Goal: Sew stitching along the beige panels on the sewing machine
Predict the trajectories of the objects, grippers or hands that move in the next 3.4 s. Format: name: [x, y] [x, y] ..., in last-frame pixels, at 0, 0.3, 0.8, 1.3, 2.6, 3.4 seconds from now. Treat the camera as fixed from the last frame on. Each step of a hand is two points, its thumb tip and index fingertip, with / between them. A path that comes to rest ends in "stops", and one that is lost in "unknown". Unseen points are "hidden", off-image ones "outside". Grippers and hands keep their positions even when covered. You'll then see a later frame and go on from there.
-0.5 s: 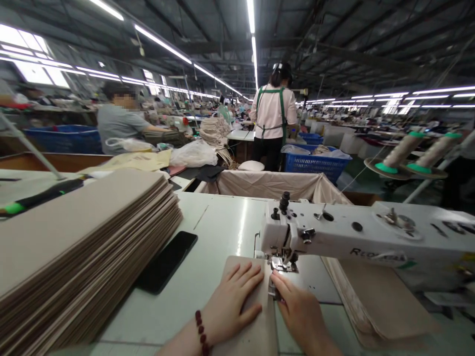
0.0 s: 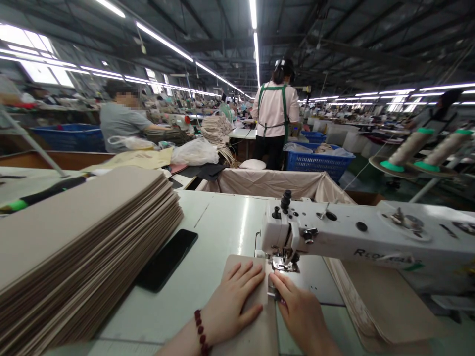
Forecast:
beige fabric panel: [246, 310] [245, 311] [245, 308] [244, 292] [247, 252] [249, 229]
left hand: [260, 308]/[269, 275] [261, 306]/[269, 274] [255, 293]/[264, 272] [252, 290]/[262, 273] [250, 290]/[263, 276] [257, 289]/[263, 265]

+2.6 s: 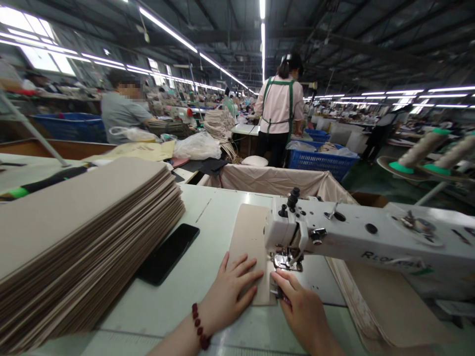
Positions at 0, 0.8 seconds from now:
beige fabric panel: [249, 249] [252, 226]
left hand: [252, 288]/[265, 274] [259, 286]/[266, 262]

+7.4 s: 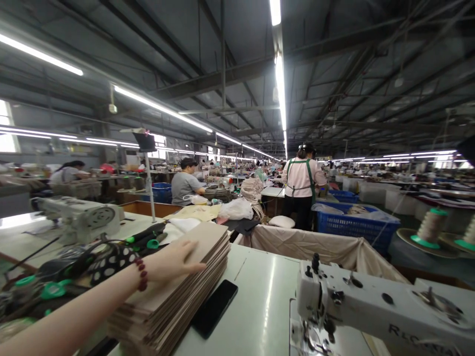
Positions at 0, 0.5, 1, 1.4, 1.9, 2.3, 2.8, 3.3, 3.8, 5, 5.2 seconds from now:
beige fabric panel: hidden hidden outside outside outside outside outside outside [286, 351] [286, 307] [286, 299]
left hand: [199, 262]/[196, 241] [259, 345]/[268, 307] outside outside outside/[308, 347] outside/[308, 347] outside/[307, 344] outside/[302, 342] outside/[302, 344] stops

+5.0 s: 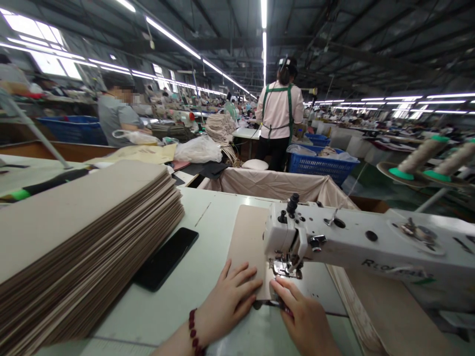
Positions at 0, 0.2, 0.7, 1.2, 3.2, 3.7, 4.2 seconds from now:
beige fabric panel: [249, 249] [251, 242] [250, 232] [251, 230] hidden hidden [229, 334]
left hand: [252, 296]/[265, 283] [253, 297]/[267, 282] [257, 296]/[264, 267] [257, 296]/[263, 267] unknown

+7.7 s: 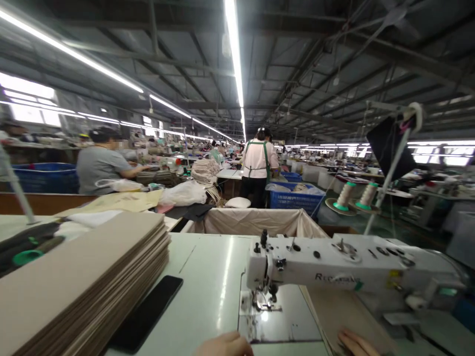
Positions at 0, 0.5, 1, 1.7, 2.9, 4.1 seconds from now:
beige fabric panel: hidden [337, 317] [237, 339] [232, 324] [228, 321] [231, 296]

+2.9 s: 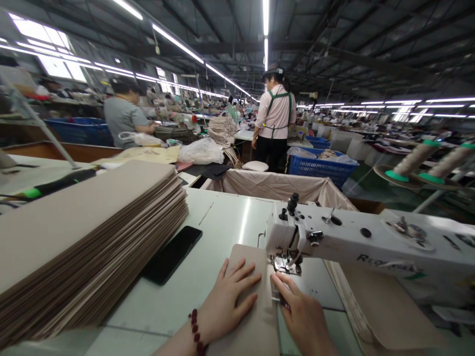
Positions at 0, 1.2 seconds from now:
beige fabric panel: [246, 302] [250, 272]

